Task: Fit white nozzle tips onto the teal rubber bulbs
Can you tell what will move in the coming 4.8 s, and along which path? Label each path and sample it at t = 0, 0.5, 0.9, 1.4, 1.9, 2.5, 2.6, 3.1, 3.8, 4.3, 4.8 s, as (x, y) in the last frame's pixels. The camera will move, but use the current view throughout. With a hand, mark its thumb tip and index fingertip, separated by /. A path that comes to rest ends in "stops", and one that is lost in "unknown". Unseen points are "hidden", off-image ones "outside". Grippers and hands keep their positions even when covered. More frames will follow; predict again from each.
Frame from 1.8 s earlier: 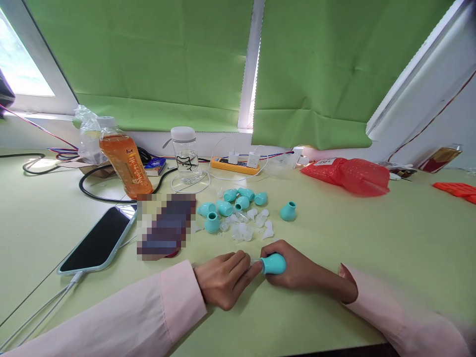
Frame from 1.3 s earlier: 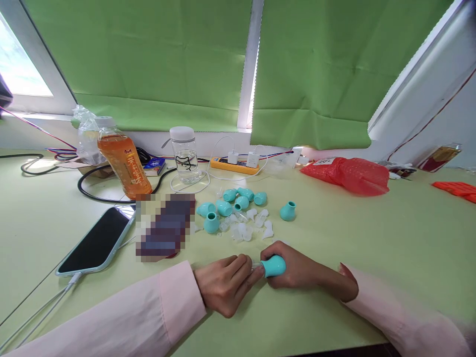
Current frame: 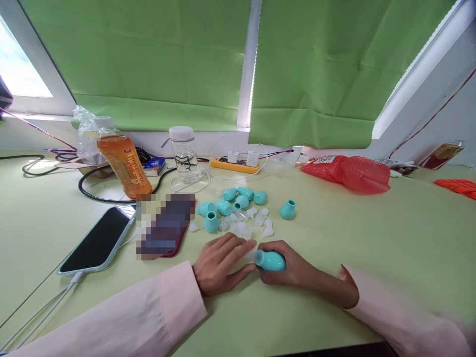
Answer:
teal rubber bulb: (272, 261) (262, 261) (242, 258) (231, 253) (236, 265) (237, 263) (237, 263) (237, 259) hidden hidden hidden
white nozzle tip: (268, 229) (268, 229) (267, 230) (267, 232) (267, 237) (262, 248) (262, 248) (260, 246) (259, 253) (257, 254) (261, 257)
clear plastic connector tube: (251, 257) (245, 241) (239, 240) (241, 240) (250, 258) (250, 255) (250, 255) (250, 251) (250, 255) (250, 257) hidden
left hand: (252, 267)/(257, 247) (249, 248)/(245, 243) (241, 247)/(243, 242) (240, 248)/(242, 244) (251, 264)/(250, 257) (253, 261)/(252, 255) (253, 262)/(252, 254) (252, 259)/(252, 249) (251, 261)/(253, 249) (250, 261)/(252, 252) (255, 267)/(257, 256)
right hand: (264, 280)/(261, 267) (255, 279)/(253, 249) (270, 249)/(262, 233) (270, 236)/(265, 230) (268, 243)/(261, 236) (266, 250)/(268, 245) (266, 252)/(268, 245) (263, 254)/(261, 243) (260, 262)/(259, 248) (257, 265)/(259, 254) (262, 270)/(262, 256)

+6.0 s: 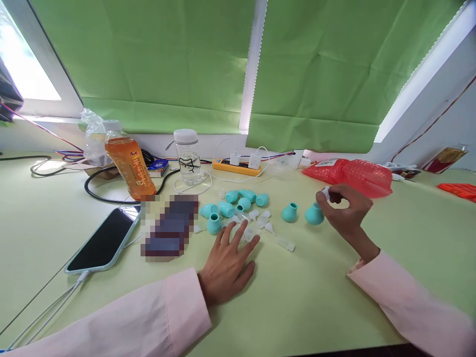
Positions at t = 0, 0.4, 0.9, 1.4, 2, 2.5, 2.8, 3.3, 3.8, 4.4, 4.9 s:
teal rubber bulb: (315, 214) (305, 212) (306, 215) (313, 218) stops
white nozzle tip: (326, 193) (320, 196) (324, 198) (322, 198) (327, 203) stops
clear plastic connector tube: hidden (314, 203) (316, 207) hidden hidden (322, 210) stops
small clear plastic insert: (286, 244) (286, 244) (286, 244) (286, 244) (286, 244) hidden hidden hidden hidden (247, 271) (250, 252)
left hand: (251, 263)/(261, 239) (248, 263)/(256, 240) (248, 263)/(256, 243) (248, 264)/(260, 239) (252, 266)/(257, 243) (250, 266)/(257, 250) (249, 266)/(258, 251) (249, 266)/(257, 253) (248, 267)/(257, 253) (264, 273)/(267, 274) (258, 265)/(254, 260)
right hand: (320, 193)/(325, 199) (314, 194)/(316, 196) (315, 194)/(315, 193) (308, 194)/(313, 189) (308, 198)/(313, 189) (266, 239)/(259, 233) (266, 235)/(261, 233) (269, 232)/(267, 234) (269, 230)/(269, 230) (253, 266)/(248, 267) (255, 252)/(251, 252)

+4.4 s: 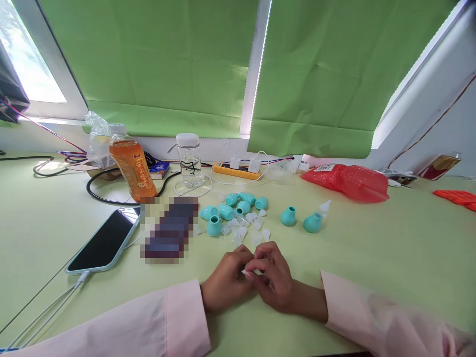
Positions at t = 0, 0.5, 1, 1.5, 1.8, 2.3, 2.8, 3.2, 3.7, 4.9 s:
small clear plastic insert: (246, 273) (249, 253) hidden hidden hidden hidden hidden hidden hidden hidden
left hand: (263, 275)/(265, 276) (257, 267)/(253, 262) (254, 275)/(251, 265) (253, 275)/(251, 265) (252, 276)/(251, 265) (252, 274)/(251, 264) (253, 273)/(253, 260) (254, 274)/(255, 259) (255, 274)/(254, 268) (256, 265)/(251, 251)
right hand: (252, 268)/(248, 268) (254, 254)/(250, 254) (259, 259)/(259, 263) (258, 263)/(254, 263) (258, 263)/(253, 262) (259, 265)/(250, 263) (257, 272)/(250, 265) (256, 271)/(252, 268) (256, 271)/(249, 267) (258, 267)/(254, 254)

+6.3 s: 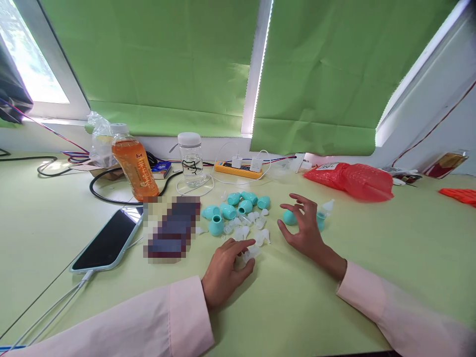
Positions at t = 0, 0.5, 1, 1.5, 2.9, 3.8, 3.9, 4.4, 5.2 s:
teal rubber bulb: (289, 216) (289, 216) (288, 218) (286, 237) (281, 258) (278, 261) (278, 262) (277, 260) (265, 265)
clear plastic connector tube: (251, 254) (247, 249) (249, 246) (252, 247) (258, 258) (259, 264) (259, 264) (259, 260) (244, 251)
left hand: (251, 261)/(256, 242) (249, 254)/(248, 248) (253, 255)/(253, 243) (251, 255)/(249, 243) (257, 264)/(264, 252) (253, 279)/(264, 265) (254, 284)/(265, 267) (256, 273)/(267, 262) (257, 255)/(253, 255)
right hand: (281, 221)/(280, 209) (283, 221)/(280, 203) (287, 222)/(283, 202) (276, 237)/(274, 226) (272, 257)/(269, 253) (275, 276)/(270, 266) (273, 279)/(269, 267) (272, 279)/(266, 264) (272, 265)/(271, 238)

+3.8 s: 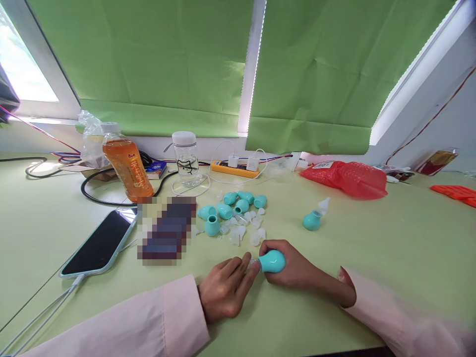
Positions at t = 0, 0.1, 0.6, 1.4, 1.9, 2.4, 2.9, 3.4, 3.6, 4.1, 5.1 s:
teal rubber bulb: (272, 262) (272, 263) (271, 261) (258, 266) (244, 269) (235, 262) (237, 267) (239, 272) (240, 273) (241, 276) (238, 278)
white nozzle tip: (262, 233) (262, 233) (262, 233) (262, 233) (261, 234) (266, 237) (265, 253) (265, 258) (264, 259) stops
clear plastic connector tube: (254, 264) (254, 265) (254, 261) (239, 251) (240, 243) (246, 251) (252, 259) (253, 263) (253, 263) (253, 265) (252, 268)
left hand: (248, 279)/(259, 265) (249, 285)/(261, 267) (251, 273)/(262, 262) (252, 255)/(248, 256) (245, 247)/(248, 250) (252, 259)/(244, 264) (256, 267)/(253, 263) (257, 269)/(257, 261) (257, 270)/(258, 261) (256, 270)/(258, 262) (258, 275)/(260, 268)
right hand: (270, 276)/(266, 265) (269, 278)/(265, 267) (267, 279)/(262, 264) (267, 265)/(267, 238) (264, 239)/(261, 231) (267, 246)/(263, 233) (268, 260)/(257, 247) (271, 263)/(254, 255) (271, 264)/(253, 259) (267, 265)/(252, 262) (266, 271)/(254, 258)

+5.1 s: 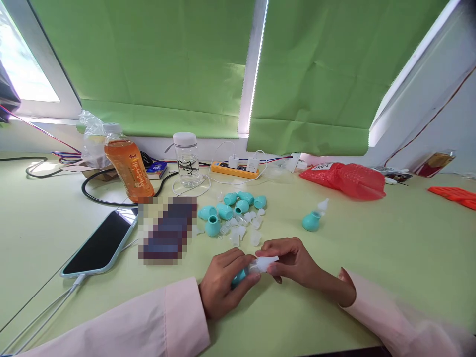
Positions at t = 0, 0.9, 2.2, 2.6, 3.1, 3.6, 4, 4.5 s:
teal rubber bulb: (239, 278) (289, 216) stops
white nozzle tip: (266, 263) (302, 197) (294, 202) stops
clear plastic connector tube: (253, 268) (297, 207) (291, 210) stops
clear plastic connector tube: (255, 238) (255, 238) (263, 238) (258, 254) (262, 263) (263, 262) (254, 257) (252, 257)
left hand: (258, 275)/(260, 268) (242, 249)/(247, 232) (243, 252)/(249, 240) (250, 255)/(256, 250) (246, 268)/(262, 262) (254, 266)/(260, 260) (251, 263)/(254, 256) (252, 263)/(255, 255)
right hand: (266, 271)/(254, 258) (303, 197)/(302, 202) (257, 244)/(257, 233) (257, 253)/(256, 243) (256, 247)/(253, 246) (257, 241)/(256, 242) (261, 254)/(260, 255) (261, 259)/(257, 261)

